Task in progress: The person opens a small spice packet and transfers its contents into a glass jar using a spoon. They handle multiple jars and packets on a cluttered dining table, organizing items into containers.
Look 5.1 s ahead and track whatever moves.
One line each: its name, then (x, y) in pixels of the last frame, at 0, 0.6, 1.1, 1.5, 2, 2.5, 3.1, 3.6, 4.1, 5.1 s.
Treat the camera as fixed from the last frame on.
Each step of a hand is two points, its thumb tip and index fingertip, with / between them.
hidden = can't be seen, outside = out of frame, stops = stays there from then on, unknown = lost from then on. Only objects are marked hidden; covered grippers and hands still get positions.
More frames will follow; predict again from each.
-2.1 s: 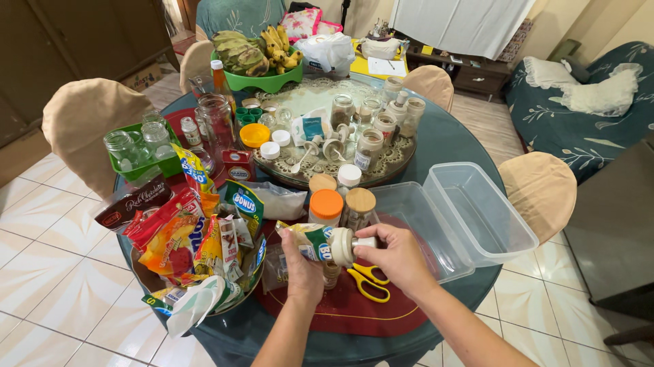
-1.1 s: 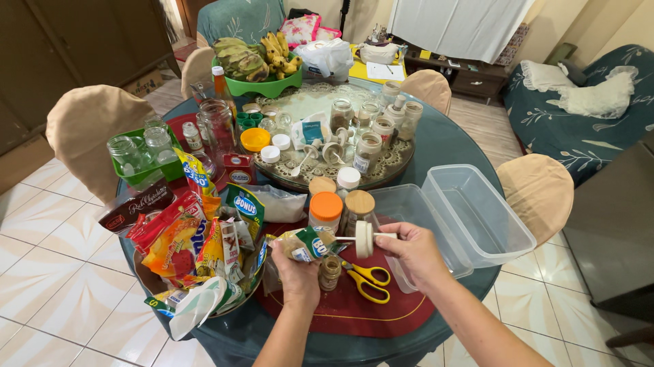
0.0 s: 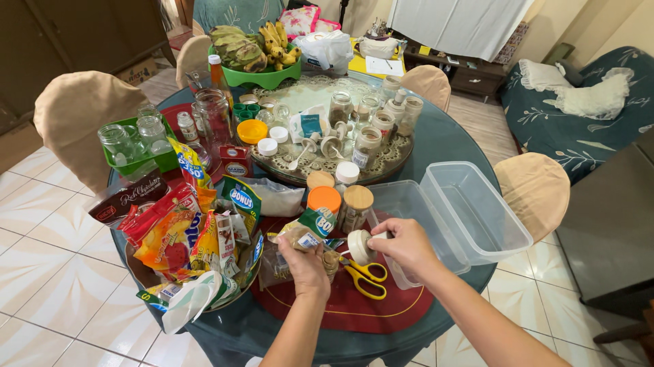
cream jar lid with built-in spoon: (360, 246) (348, 256) (362, 250) (361, 260) (363, 249) (375, 229) (342, 248) (359, 234) (379, 235) (344, 252)
right hand: (370, 243)/(373, 236) (367, 264)/(357, 253) (380, 261)/(377, 247) (379, 269)/(375, 255) (381, 256)/(377, 242) (392, 233)/(390, 221) (356, 248)/(354, 236) (377, 232)/(374, 226) (394, 230)/(393, 227) (359, 253)/(350, 241)

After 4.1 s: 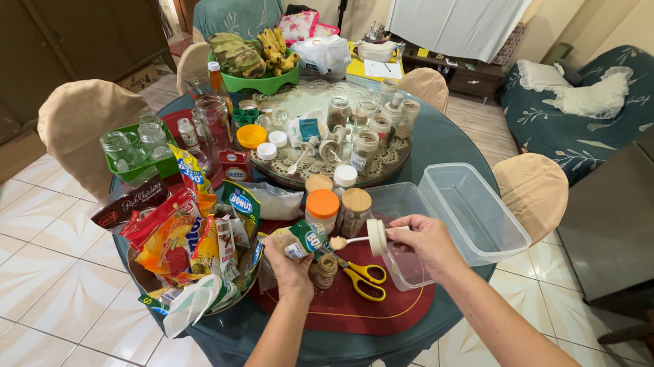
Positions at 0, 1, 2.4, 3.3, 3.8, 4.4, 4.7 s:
small green-topped Bonus spice packet: (299, 241) (305, 237) (305, 237) (299, 232) (295, 215) (275, 178) (276, 174)
cream jar lid with built-in spoon: (376, 236) (341, 254) (365, 266) (368, 232) (371, 179) (324, 155) (315, 159)
left hand: (265, 241)/(284, 234) (273, 245)/(289, 230) (271, 244)/(291, 229) (274, 241)/(297, 230) (270, 224)/(298, 221) (251, 189)/(277, 183) (254, 185)/(278, 178)
right hand: (391, 231)/(390, 228) (356, 254)/(347, 242) (383, 277)/(382, 266) (381, 227)/(383, 225) (383, 189)/(390, 186) (330, 157)/(335, 152) (324, 161)/(327, 152)

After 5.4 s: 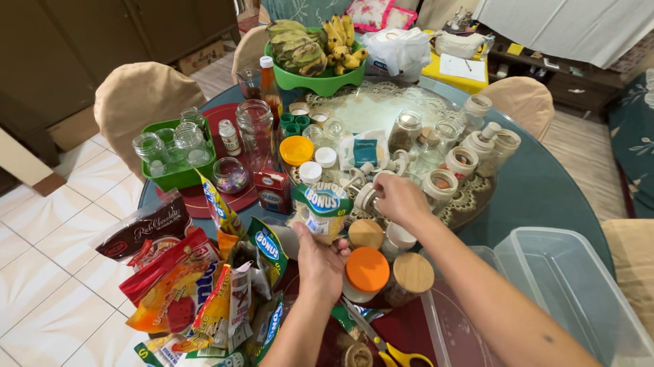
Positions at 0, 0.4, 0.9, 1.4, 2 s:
small green-topped Bonus spice packet: (321, 209) (327, 222) (340, 247) (346, 270) (336, 306)
left hand: (295, 224)/(327, 217) (309, 235)/(341, 231) (347, 283)/(344, 264) (338, 305)/(325, 276) (319, 307)/(307, 304)
right hand: (380, 200)/(379, 189) (353, 222)/(360, 230) (371, 244)/(377, 255) (382, 269)/(382, 277) (368, 310)/(363, 294)

